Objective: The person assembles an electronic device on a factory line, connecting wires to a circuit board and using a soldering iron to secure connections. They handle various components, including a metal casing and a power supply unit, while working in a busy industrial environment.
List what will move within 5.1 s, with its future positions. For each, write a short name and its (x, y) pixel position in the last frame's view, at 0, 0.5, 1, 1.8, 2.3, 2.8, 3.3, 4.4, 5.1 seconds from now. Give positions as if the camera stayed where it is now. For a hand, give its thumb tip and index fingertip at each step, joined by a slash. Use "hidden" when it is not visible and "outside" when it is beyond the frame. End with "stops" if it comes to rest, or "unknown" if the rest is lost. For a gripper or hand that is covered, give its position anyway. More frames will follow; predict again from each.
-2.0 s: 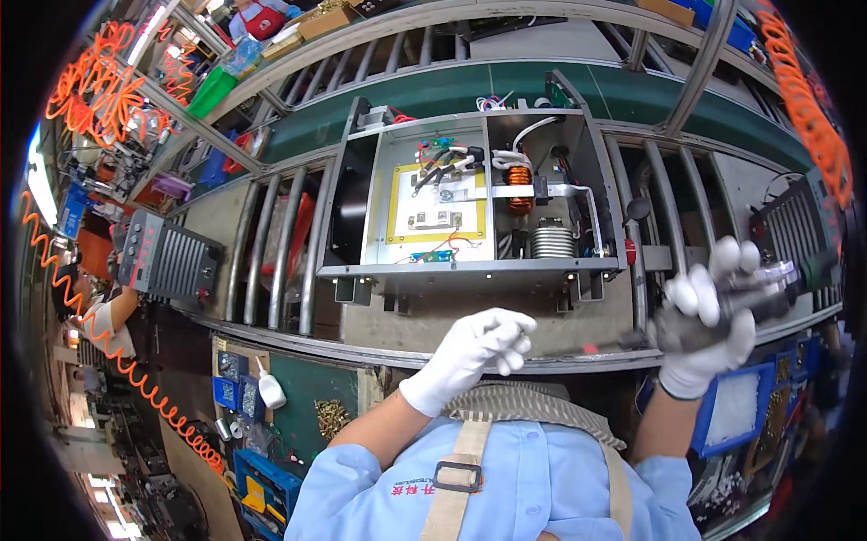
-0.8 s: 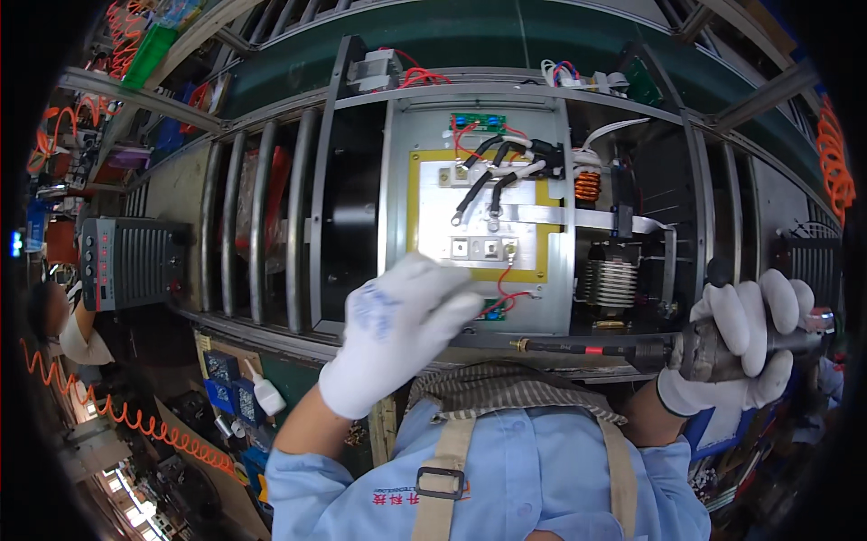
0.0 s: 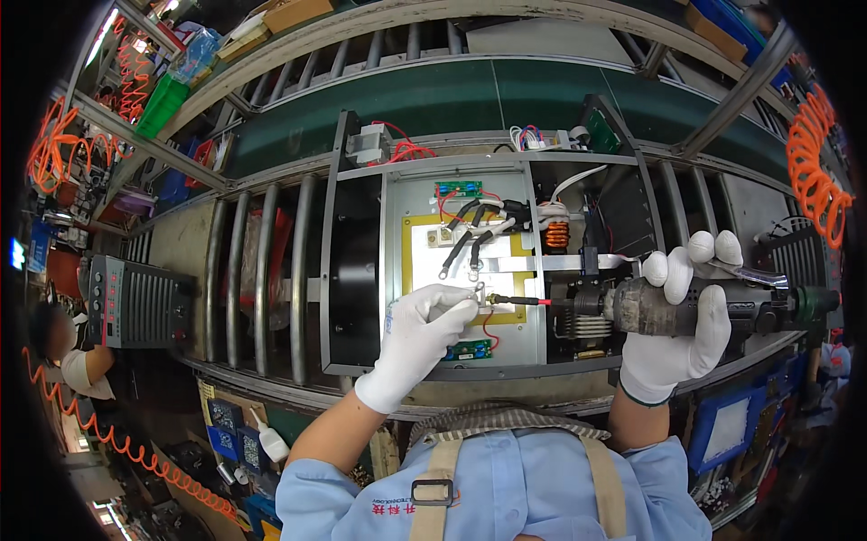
pneumatic screwdriver with orange coiled hose: (691, 306) (677, 304) (637, 265) (586, 192) (549, 199) (485, 251) (503, 247) (684, 412) (615, 411)
small brass screw: (488, 298) (479, 282) (475, 281) (477, 295) stops
left hand: (472, 303)/(473, 307) (478, 307)/(472, 302) (479, 302)/(472, 300) (479, 324)/(468, 326) (480, 327)/(467, 332) (486, 319)/(477, 317) (407, 340)/(403, 325) (360, 425)/(360, 416) (460, 426)/(480, 420)
right hand: (714, 301)/(728, 223) (679, 299)/(696, 216) (575, 254)/(591, 170) (524, 215)/(522, 159) (465, 245)/(465, 185) (419, 291)/(397, 226) (440, 289)/(413, 209) (727, 414)/(752, 297) (671, 445)/(675, 367)

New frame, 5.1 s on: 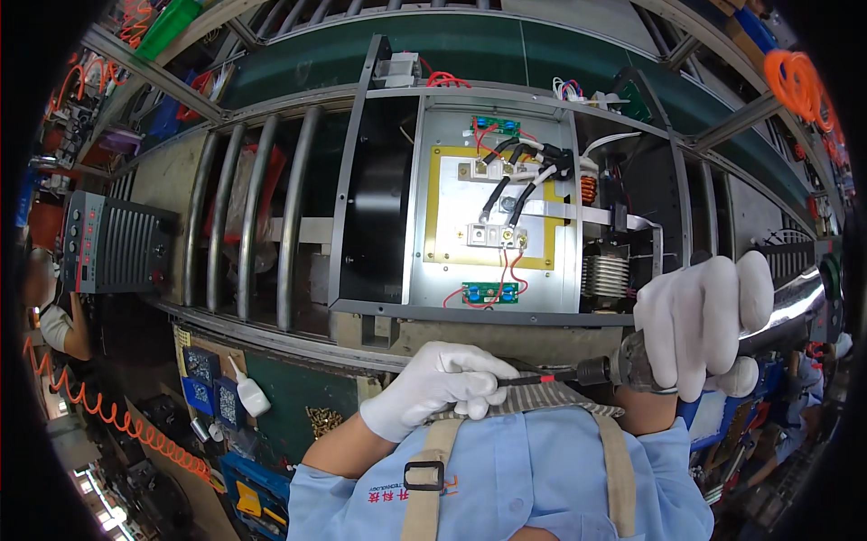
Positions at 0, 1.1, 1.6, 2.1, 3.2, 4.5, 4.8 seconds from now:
pneumatic screwdriver with orange coiled hose: (698, 338) (722, 247) (710, 216) (680, 191) (610, 131) (598, 126) (614, 120)
small brass screw: hidden (528, 266) (506, 215) (478, 205) (480, 221) hidden (497, 224)
left hand: (491, 374)/(506, 369) (482, 263)/(479, 256) (486, 243)/(475, 247) (477, 242)/(469, 251) (468, 253)/(461, 261) (475, 250)/(468, 254) (474, 250)/(467, 254)
right hand: (746, 371)/(754, 291) (757, 234)/(749, 173) (735, 198)/(730, 129) (635, 180)/(643, 103) (537, 140)/(537, 87) (511, 148)/(513, 79) (537, 127)/(545, 72)

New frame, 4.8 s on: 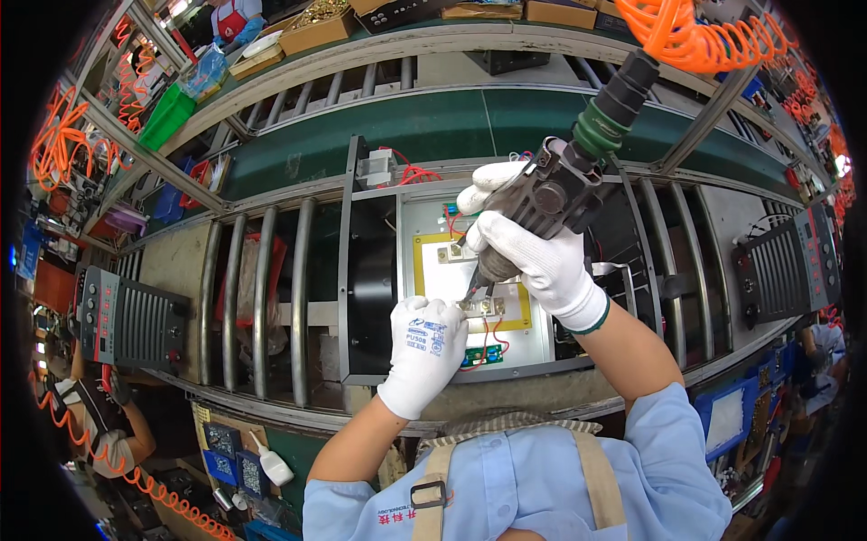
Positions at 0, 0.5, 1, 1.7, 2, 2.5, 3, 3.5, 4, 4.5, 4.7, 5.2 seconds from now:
pneumatic screwdriver with orange coiled hose: (545, 203) (559, 202) (533, 208) (531, 230) (565, 224) (553, 208) (504, 182) (532, 220) (515, 173) (532, 235) (581, 245) (604, 254)
right hand: (483, 225)/(485, 176) (491, 225)/(494, 174) (467, 239)/(465, 180) (466, 261)/(463, 207) (502, 242)/(506, 193) (496, 229)/(497, 189) (449, 216)/(446, 172) (470, 241)/(475, 186) (467, 194)/(472, 165) (478, 276)/(469, 217) (521, 254)/(530, 207) (560, 249)/(572, 211)

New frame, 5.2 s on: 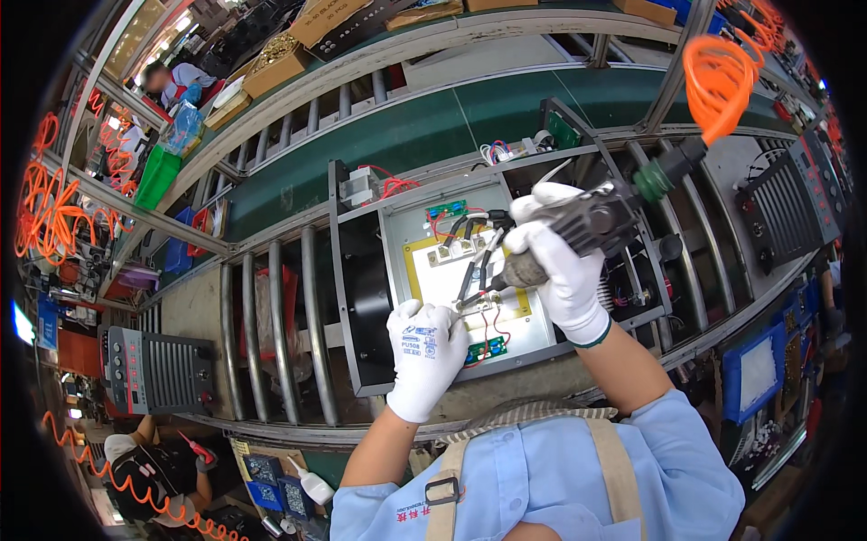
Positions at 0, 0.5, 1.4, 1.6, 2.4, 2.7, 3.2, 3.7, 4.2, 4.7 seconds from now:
pneumatic screwdriver with orange coiled hose: (580, 227) (388, 231) (559, 187) (597, 188) (604, 191) stops
small brass screw: (459, 307) (467, 307) (485, 308) (514, 303) (526, 308) (527, 310) (542, 308) (551, 304) (547, 305) (543, 310)
left hand: (455, 323)/(453, 328) (448, 324)/(446, 328) (446, 326)/(431, 309) (436, 326)/(430, 312) (442, 308)/(449, 303) (447, 314)/(453, 312) (445, 309)/(450, 302) (453, 316)/(457, 301) (446, 311)/(449, 304) (444, 312)/(448, 309)
right hand: (533, 232)/(539, 191) (377, 273)/(355, 239) (511, 214)/(499, 165) (551, 209)/(547, 164) (569, 198)/(562, 167) (570, 199)/(562, 165) (577, 195)/(567, 164) stops

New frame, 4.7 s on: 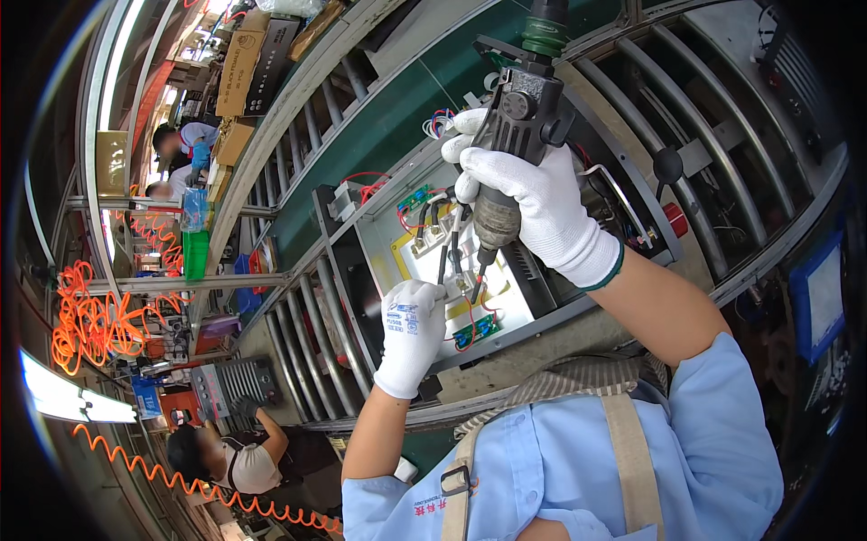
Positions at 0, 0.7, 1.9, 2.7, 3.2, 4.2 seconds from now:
pneumatic screwdriver with orange coiled hose: (518, 133) (515, 152) (509, 150) (443, 179) (350, 281) (351, 277)
small brass screw: (471, 304) (459, 310) (437, 298) (404, 307) hidden hidden
left hand: (436, 300)/(439, 296) (447, 286)/(441, 282) (462, 286)/(441, 289) (466, 288)/(445, 295) (454, 284)/(442, 277) (481, 330)/(458, 315)
right hand: (472, 154)/(460, 127) (472, 160)/(468, 133) (467, 143)/(456, 110) (400, 197)/(385, 160) (352, 336)/(320, 312) (342, 323)/(325, 299)

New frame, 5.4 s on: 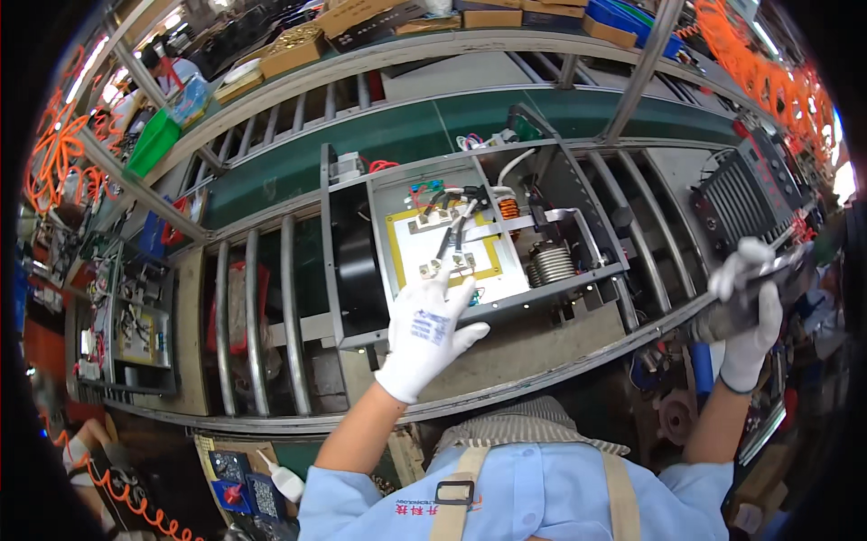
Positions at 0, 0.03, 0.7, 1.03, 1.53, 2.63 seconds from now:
pneumatic screwdriver with orange coiled hose: (745, 300) (750, 319) (660, 347) (664, 357) (664, 357) hidden
open gray welding machine chassis: (467, 241) (467, 241) (502, 230) (471, 231) (436, 240) hidden
gray welding machine with red-trimmed control panel: (749, 189) (749, 189) (749, 189) (749, 189) (749, 189) (763, 200)
left hand: (487, 326)/(476, 274) (488, 326)/(475, 275) (630, 274)/(637, 250) (601, 270)/(611, 258) (507, 290)/(510, 282) (790, 202)/(787, 190)
right hand: (765, 277)/(738, 219) (765, 302)/(746, 251) (653, 340)/(655, 339) (660, 381)/(655, 379) (727, 393)/(724, 388) (706, 274)/(714, 266)

